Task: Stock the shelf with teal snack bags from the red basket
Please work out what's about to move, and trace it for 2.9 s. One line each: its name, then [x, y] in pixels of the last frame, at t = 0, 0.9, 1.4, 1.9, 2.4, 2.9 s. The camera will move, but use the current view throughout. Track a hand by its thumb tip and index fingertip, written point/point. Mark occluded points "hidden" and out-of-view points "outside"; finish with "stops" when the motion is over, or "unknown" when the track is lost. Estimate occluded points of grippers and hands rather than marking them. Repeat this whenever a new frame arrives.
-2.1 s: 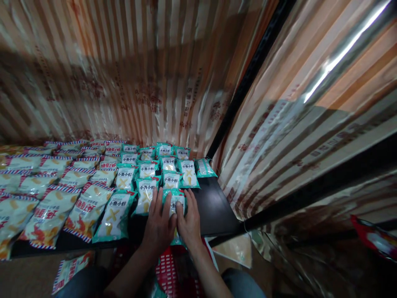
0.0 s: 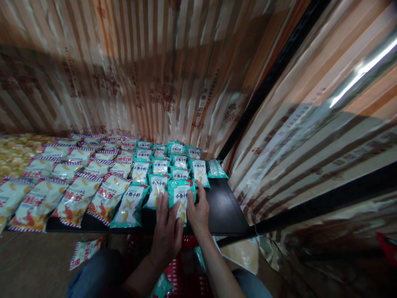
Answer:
left hand: [175, 219]/[180, 202] [182, 213]/[185, 200] [184, 214]/[186, 200] [188, 216]/[187, 200] stops
right hand: [190, 192]/[196, 182] [191, 184]/[193, 175] [188, 163]/[188, 159] [205, 168]/[203, 164] [203, 176]/[207, 168] [202, 173]/[204, 166]

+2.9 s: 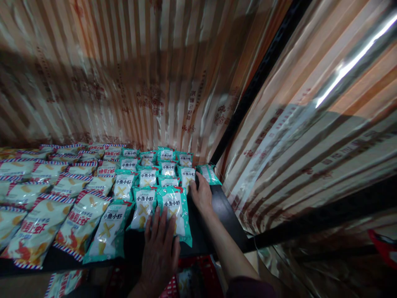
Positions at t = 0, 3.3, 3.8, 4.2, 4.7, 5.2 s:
left hand: [178, 237]/[176, 217] [145, 290]/[148, 296] outside outside outside outside/[149, 292]
right hand: [193, 181]/[195, 173] outside/[157, 294] outside outside/[160, 297] outside outside

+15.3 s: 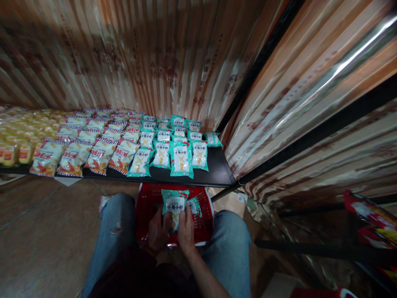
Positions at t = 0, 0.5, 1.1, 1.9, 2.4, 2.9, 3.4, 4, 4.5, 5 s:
teal snack bag: [174, 210] [177, 202] [172, 176] [166, 166] [164, 165] stops
left hand: [168, 213]/[170, 207] [170, 209]/[167, 197] [159, 186]/[159, 178] [158, 182]/[157, 172] [163, 178]/[164, 169] [164, 176]/[166, 166] [167, 176]/[167, 166] [165, 173]/[170, 163] stops
right hand: [183, 212]/[183, 203] [183, 206]/[182, 200] [176, 180]/[178, 175] [170, 172]/[176, 162] [169, 172]/[175, 164] [177, 170]/[177, 163] [179, 168]/[184, 160] stops

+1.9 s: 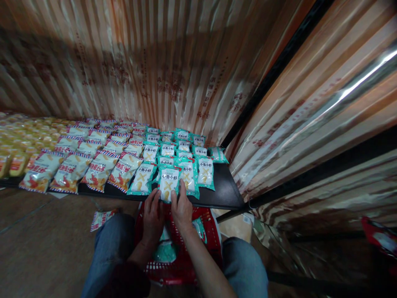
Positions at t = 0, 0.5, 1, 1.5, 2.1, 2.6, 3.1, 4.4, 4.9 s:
left hand: [160, 203]/[160, 192] [167, 200]/[168, 189] [167, 197]/[170, 186] [171, 196]/[171, 186] [169, 193]/[175, 182] [173, 191]/[176, 181] [172, 192]/[176, 180] [171, 233]/[172, 229] unknown
right hand: [174, 192]/[181, 180] [173, 191]/[179, 182] [182, 190]/[182, 181] [183, 187]/[189, 178] stops

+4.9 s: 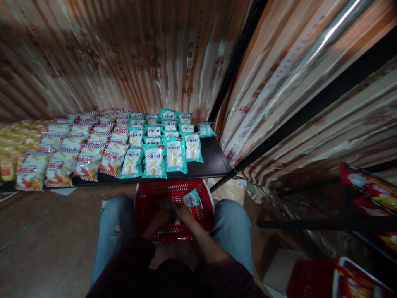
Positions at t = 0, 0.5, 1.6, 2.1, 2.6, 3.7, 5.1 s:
teal snack bag: [171, 213] [177, 209] [181, 205] [174, 207] [171, 207] [167, 204] [178, 207]
right hand: [174, 204]/[171, 210] [182, 196]/[181, 201] [192, 195]/[190, 199] [187, 198]/[183, 201] [172, 209]/[175, 209] [169, 215]/[171, 201] unknown

